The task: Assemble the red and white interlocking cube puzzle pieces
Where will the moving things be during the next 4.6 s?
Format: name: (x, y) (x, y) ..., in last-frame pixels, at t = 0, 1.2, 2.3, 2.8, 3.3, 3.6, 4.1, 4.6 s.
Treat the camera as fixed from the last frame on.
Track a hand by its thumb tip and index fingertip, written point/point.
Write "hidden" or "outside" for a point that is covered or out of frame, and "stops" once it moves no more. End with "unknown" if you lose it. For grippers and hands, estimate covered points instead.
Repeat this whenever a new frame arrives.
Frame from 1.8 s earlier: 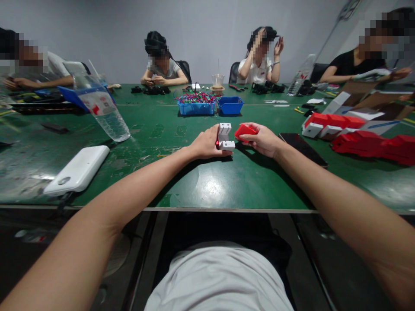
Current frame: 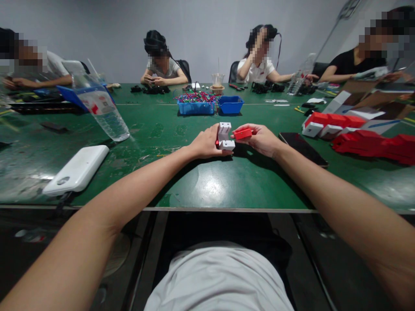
right hand: (236, 141)/(237, 132) (238, 134)/(238, 125) (240, 140)/(243, 127) (240, 141)/(246, 130) (236, 139)/(244, 128) (241, 125)/(242, 127) (244, 117)/(244, 128) (236, 133)/(240, 128)

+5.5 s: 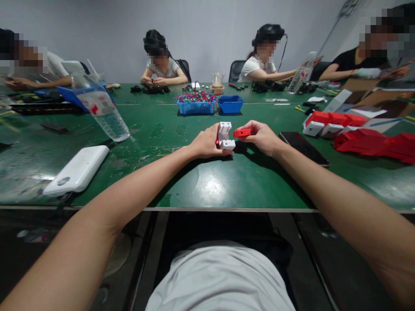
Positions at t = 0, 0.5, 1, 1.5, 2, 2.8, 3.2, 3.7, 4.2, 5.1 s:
red puzzle piece: (243, 133) (244, 131) (245, 131) (243, 132) (241, 132) (242, 130) (238, 130) (233, 133) stops
right hand: (237, 141)/(244, 131) (235, 138)/(245, 129) (234, 133)/(243, 128) (236, 129)/(241, 127) (233, 141)/(236, 130) (237, 137)/(243, 124) (229, 140)/(237, 124) (227, 145)/(227, 124) (231, 138)/(232, 120) (231, 141)/(229, 125)

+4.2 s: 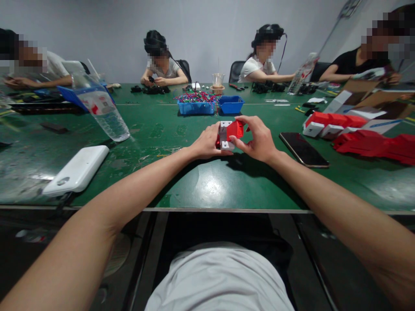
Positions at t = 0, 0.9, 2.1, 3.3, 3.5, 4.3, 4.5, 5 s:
red puzzle piece: (235, 130) (233, 132) (234, 133) (231, 133) (230, 132) (225, 127) stops
red puzzle piece: hidden hidden hidden hidden hidden (236, 137) (237, 136) (242, 129)
right hand: (232, 139)/(233, 121) (232, 142)/(230, 126) (231, 137)/(228, 124) (234, 140)/(232, 131) (234, 143)/(231, 133) (238, 144)/(234, 132) (239, 141)/(236, 130) (248, 124)/(246, 127)

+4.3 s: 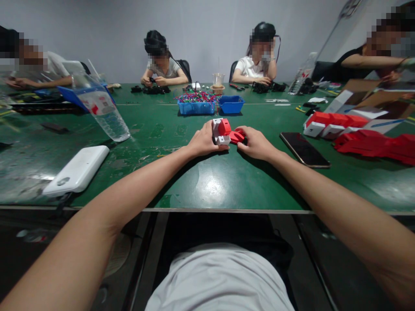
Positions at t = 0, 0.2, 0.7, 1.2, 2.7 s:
red puzzle piece: (236, 137) (237, 137) (242, 129) (239, 129) (246, 128)
right hand: (238, 144)/(233, 132) (239, 142)/(236, 130) (248, 124)/(245, 127) (239, 132)/(243, 126) (236, 137)/(240, 130)

